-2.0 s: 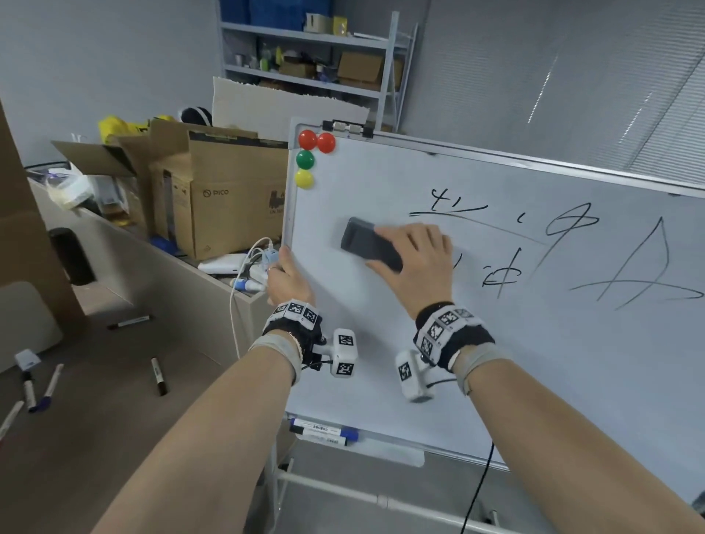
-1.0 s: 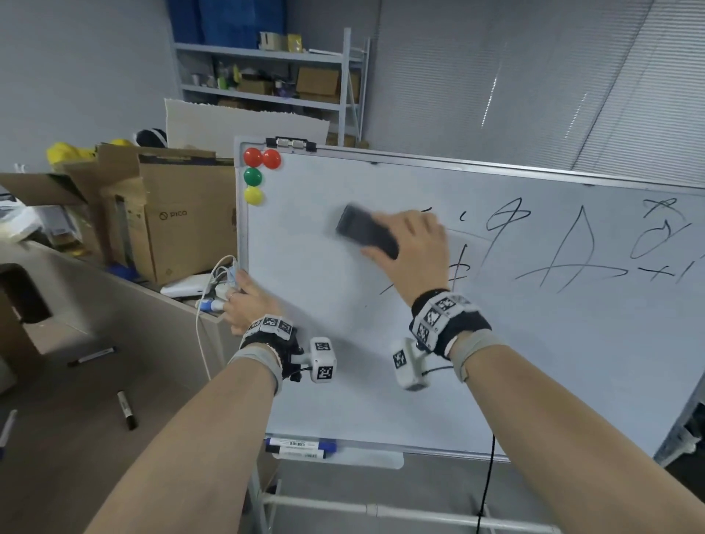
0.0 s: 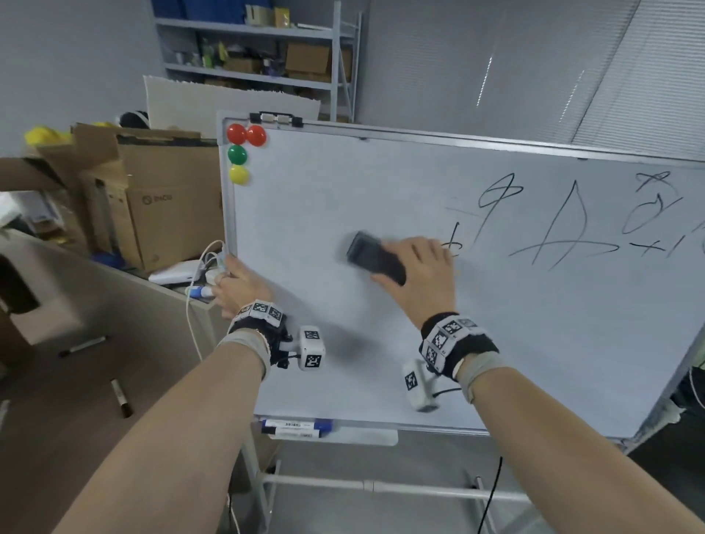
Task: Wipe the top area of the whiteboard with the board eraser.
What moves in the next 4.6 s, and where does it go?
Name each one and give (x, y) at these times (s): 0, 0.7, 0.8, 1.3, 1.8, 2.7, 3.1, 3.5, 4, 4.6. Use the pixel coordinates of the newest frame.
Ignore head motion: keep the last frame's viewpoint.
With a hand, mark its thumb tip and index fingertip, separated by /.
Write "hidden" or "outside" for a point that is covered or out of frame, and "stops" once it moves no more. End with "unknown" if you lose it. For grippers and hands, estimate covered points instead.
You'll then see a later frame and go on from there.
dark grey board eraser: (377, 258) (424, 241) (440, 233) (486, 194) (433, 263) (463, 215) (527, 194) (571, 209) (624, 214) (528, 286)
left hand: (224, 257)/(231, 276) (286, 236)/(253, 233) (322, 222)/(290, 212) (401, 157)/(390, 126) (410, 157)/(404, 129) (419, 156)/(403, 132) (422, 148)/(406, 136) (422, 149)/(406, 135) (515, 162)/(508, 142) (518, 167)/(505, 141)
right hand: (376, 276)/(390, 248) (422, 257)/(446, 233) (436, 249)/(462, 226) (483, 206)/(506, 176) (436, 273)/(440, 243) (467, 229)/(480, 192) (517, 212)/(545, 184) (559, 220)/(593, 201) (610, 223)/(651, 205) (526, 301)/(534, 268)

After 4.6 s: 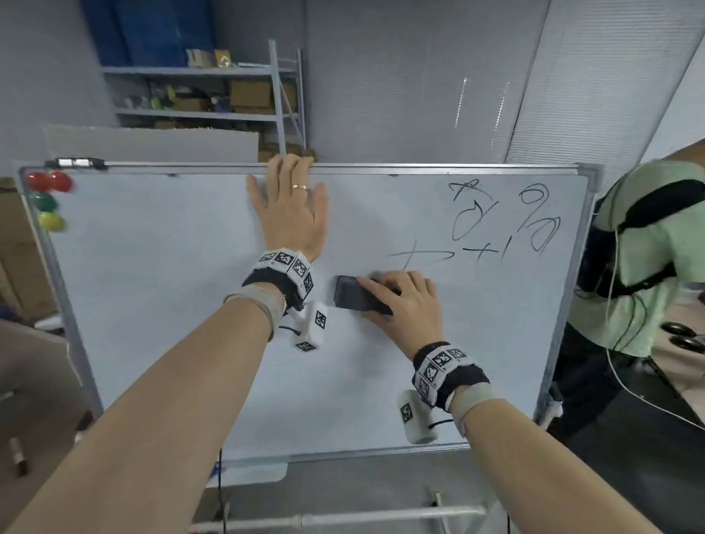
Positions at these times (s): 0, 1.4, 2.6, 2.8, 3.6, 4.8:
dark grey board eraser: (363, 294) (516, 234) (480, 230) (527, 231) (550, 213) (451, 200)
left hand: (315, 185)/(307, 162) (385, 189)/(380, 163) (406, 196)/(398, 166) (409, 192)/(401, 166) (408, 190)/(400, 166) (397, 185)/(393, 162)
right hand: (366, 309)/(364, 277) (512, 244)/(536, 221) (474, 242)/(496, 220) (520, 241)/(548, 222) (541, 223)/(572, 204) (453, 213)/(469, 182)

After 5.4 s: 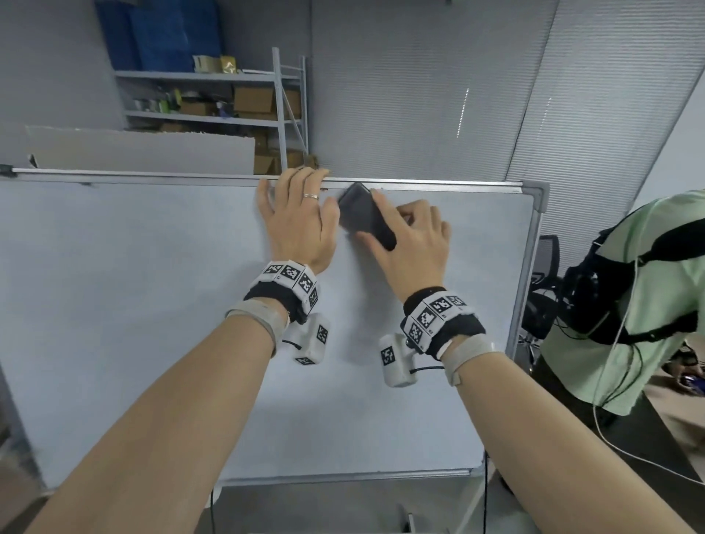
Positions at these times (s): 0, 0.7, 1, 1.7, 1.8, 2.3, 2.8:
dark grey board eraser: (367, 216) (341, 210) (260, 209) (137, 220) (110, 221) (66, 306) (80, 429)
left hand: (324, 199)/(321, 176) (241, 184)/(243, 175) (155, 179)/(161, 176) (59, 212)/(28, 192) (13, 232)/outside outside outside/(8, 362)
right hand: (365, 229)/(382, 194) (333, 223)/(358, 193) (253, 221)/(276, 192) (137, 230)/(148, 197) (117, 231)/(120, 196) (74, 321)/(62, 288) (83, 452)/(77, 416)

